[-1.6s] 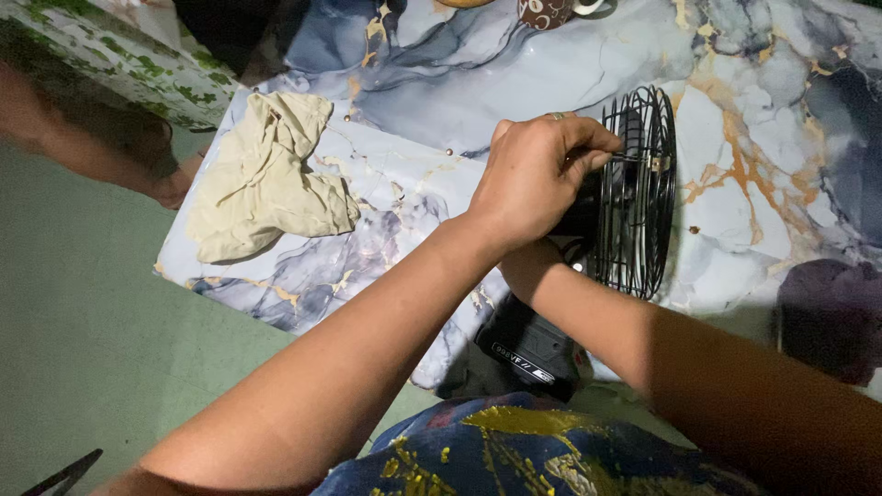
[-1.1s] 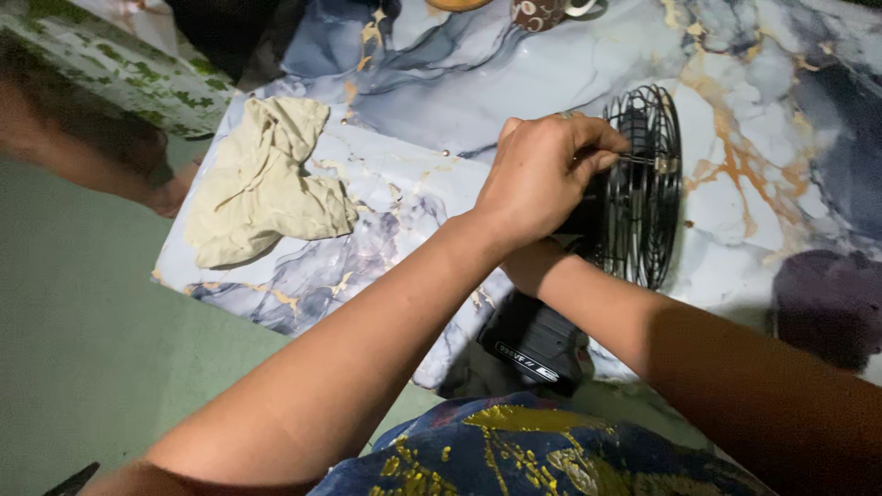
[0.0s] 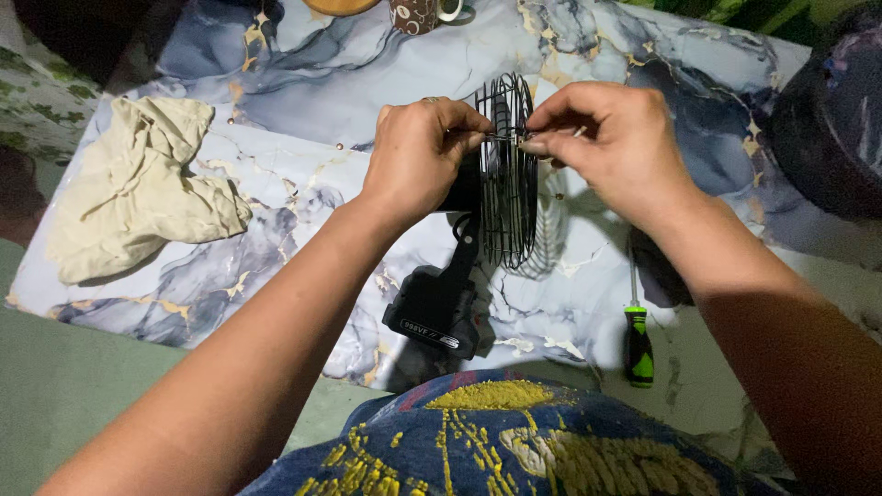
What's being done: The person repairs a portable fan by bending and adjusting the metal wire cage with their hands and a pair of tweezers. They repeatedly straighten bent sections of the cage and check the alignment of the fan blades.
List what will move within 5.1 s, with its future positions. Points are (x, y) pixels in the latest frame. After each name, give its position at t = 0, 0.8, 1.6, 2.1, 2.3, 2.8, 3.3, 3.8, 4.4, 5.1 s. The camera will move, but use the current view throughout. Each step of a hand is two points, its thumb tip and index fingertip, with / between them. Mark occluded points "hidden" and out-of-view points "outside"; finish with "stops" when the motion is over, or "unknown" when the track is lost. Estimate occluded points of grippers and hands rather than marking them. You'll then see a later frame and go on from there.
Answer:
right hand: (540, 138)/(537, 123) (530, 136)/(529, 126) (528, 145)/(532, 124) (535, 143)/(525, 125) (533, 138)/(529, 123) (530, 139)/(533, 126) (538, 138)/(534, 124) (529, 143)/(527, 108) (521, 140)/(541, 121) (533, 140)/(534, 123)

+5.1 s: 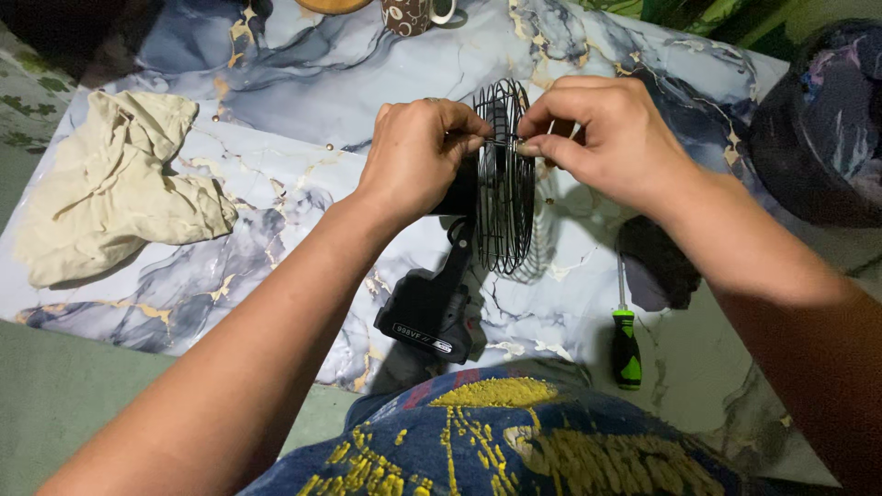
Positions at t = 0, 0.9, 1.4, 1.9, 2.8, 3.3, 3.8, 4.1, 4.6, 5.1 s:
right hand: (530, 145)/(531, 129) (523, 146)/(541, 132) (516, 152)/(539, 140) (510, 142)/(538, 138) (531, 160)/(531, 133) (523, 155)/(534, 145) (515, 155)/(544, 139) (533, 157)/(531, 136) (526, 145)/(533, 140) (518, 154)/(542, 149)

